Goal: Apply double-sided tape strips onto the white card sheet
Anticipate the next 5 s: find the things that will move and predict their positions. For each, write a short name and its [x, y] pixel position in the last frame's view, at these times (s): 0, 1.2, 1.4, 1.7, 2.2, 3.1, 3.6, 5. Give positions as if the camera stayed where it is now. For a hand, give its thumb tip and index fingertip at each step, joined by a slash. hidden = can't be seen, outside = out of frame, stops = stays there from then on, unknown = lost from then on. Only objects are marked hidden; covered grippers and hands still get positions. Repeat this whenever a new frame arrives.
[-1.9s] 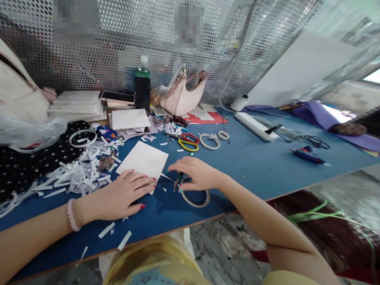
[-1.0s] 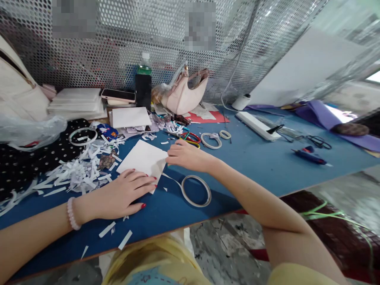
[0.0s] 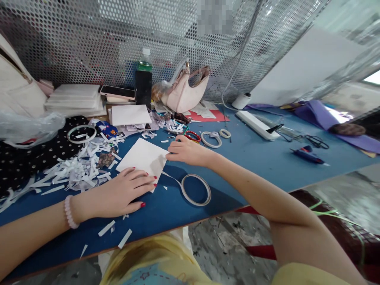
white card sheet: [143, 161] [146, 163] [147, 163] [147, 163] [146, 160] [151, 174] [155, 175] [155, 175]
large double-sided tape roll: [195, 189] [195, 189] [195, 189] [195, 189] [196, 189] [192, 175] [185, 196] [185, 195]
left hand: [143, 204]/[157, 190] [135, 188]/[147, 173] [133, 182]/[144, 168] [134, 180]/[144, 167] [126, 170]/[138, 168] [133, 162]/[125, 145] [142, 181]/[150, 172] [143, 185]/[146, 191]
right hand: [170, 154]/[169, 158] [168, 177]/[163, 174] [172, 174]/[163, 173] [174, 173]/[162, 172] [176, 172]/[162, 170] [181, 160]/[177, 141] [165, 187]/[149, 182] [166, 188]/[163, 187]

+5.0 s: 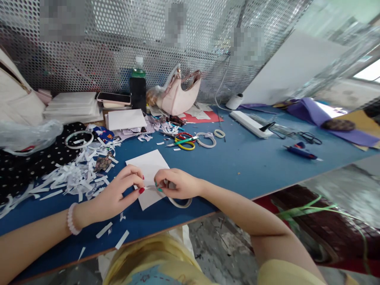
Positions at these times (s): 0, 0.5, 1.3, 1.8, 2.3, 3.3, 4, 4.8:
white card sheet: [150, 177] [152, 177] [153, 177] [152, 178] [151, 177] [155, 189] stops
large double-sided tape roll: [180, 195] [184, 174] [198, 159] [194, 166] stops
left hand: [139, 186]/[141, 192] [137, 186]/[140, 189] [135, 187]/[136, 193] [135, 188]/[145, 186] [132, 175]/[140, 177] [138, 185]/[139, 177] stops
right hand: [162, 189]/[158, 188] [170, 162]/[169, 163] [191, 145]/[191, 148] [162, 173]/[157, 168] [158, 170]/[154, 171] [148, 192]/[144, 196] stops

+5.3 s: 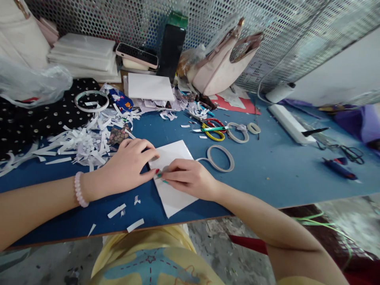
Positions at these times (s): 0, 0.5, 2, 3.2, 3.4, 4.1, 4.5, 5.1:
left hand: [156, 167]/[156, 160] [155, 168]/[157, 160] [148, 186]/[147, 188] [145, 187]/[158, 185] stops
right hand: [166, 178]/[160, 179] [166, 179]/[161, 179] [167, 178]/[163, 176] [186, 167]/[191, 166] [188, 165]/[191, 166] [192, 166]/[197, 169] [190, 164]/[197, 168] [188, 164]/[196, 168]

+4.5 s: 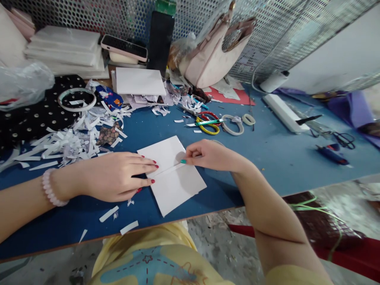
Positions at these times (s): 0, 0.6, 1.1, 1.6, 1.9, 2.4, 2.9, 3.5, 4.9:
white card sheet: [171, 173] [171, 173] [171, 174] [171, 174] [171, 174] [172, 174] [172, 173] [172, 174] [156, 182]
large double-sided tape roll: [215, 151] [215, 151] [215, 151] [215, 151] [215, 151] [219, 155] [224, 160] hidden hidden
left hand: [141, 187]/[152, 184] [141, 188]/[152, 184] [140, 188]/[152, 184] [141, 188]/[154, 184] [144, 195]/[163, 184] [146, 195]/[166, 185] [146, 194]/[165, 185] [146, 197]/[167, 185] [155, 187]/[169, 176]
right hand: [184, 161]/[191, 164] [182, 161]/[191, 164] [182, 160]/[191, 163] [182, 160]/[191, 163] [170, 165]/[187, 163] [181, 160]/[190, 163] [191, 158]/[195, 162] [189, 161]/[195, 166] [180, 166]/[180, 169]

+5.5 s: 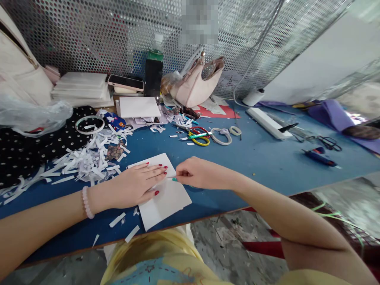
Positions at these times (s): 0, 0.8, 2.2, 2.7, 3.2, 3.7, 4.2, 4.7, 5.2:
white card sheet: [158, 190] [158, 190] [159, 190] [158, 191] [157, 190] [165, 188] [166, 188] [163, 190] [168, 170]
large double-sided tape roll: hidden [201, 173] [197, 173] [199, 173] [207, 170] [209, 156] [211, 156] [215, 170] [219, 164]
left hand: [158, 192]/[167, 177] [158, 192]/[169, 177] [159, 192]/[171, 182] [159, 190]/[170, 179] [156, 101]/[161, 81] [167, 77]/[147, 56] [172, 72]/[154, 65] [177, 78]/[166, 53] [160, 147]/[155, 146]
right hand: [177, 178]/[186, 186] [177, 176]/[186, 180] [179, 175]/[186, 178] [177, 175]/[184, 178] [168, 175]/[185, 177] [173, 177]/[183, 177] [173, 178]/[182, 177] [176, 175]/[185, 176] [187, 162]/[194, 165]

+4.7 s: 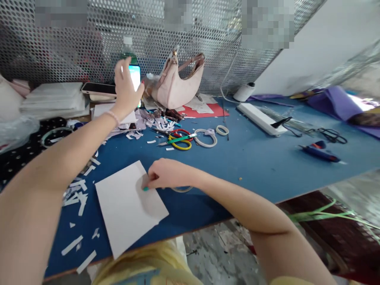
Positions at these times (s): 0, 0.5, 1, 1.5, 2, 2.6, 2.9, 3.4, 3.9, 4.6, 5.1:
white card sheet: [130, 206] [134, 184] [139, 175] [141, 175] [144, 176] [142, 177] [141, 180] [121, 186] [105, 172] [103, 161] [123, 172]
large double-sided tape roll: [181, 183] [183, 175] [178, 159] [177, 156] [172, 145] [170, 145] [165, 147] [165, 171] [156, 191] [177, 183] [182, 189]
left hand: [144, 83]/[129, 59] [120, 161]/[124, 158] [118, 163]/[120, 159] [118, 166]/[120, 162] [119, 167]/[120, 161] [116, 166]/[115, 160] [115, 165]/[114, 161] [99, 167]/[104, 160] [77, 153]/[88, 145] [66, 156]/[67, 151] [91, 181]/[100, 178]
right hand: [146, 188]/[157, 188] [155, 174]/[164, 176] [169, 138]/[161, 142] [171, 132]/[166, 130] [178, 123]/[177, 123] [179, 120]/[179, 124] [176, 124]/[176, 126] [154, 177]/[144, 168] [150, 170]/[156, 173] [166, 175]/[163, 171] [169, 188]/[168, 179]

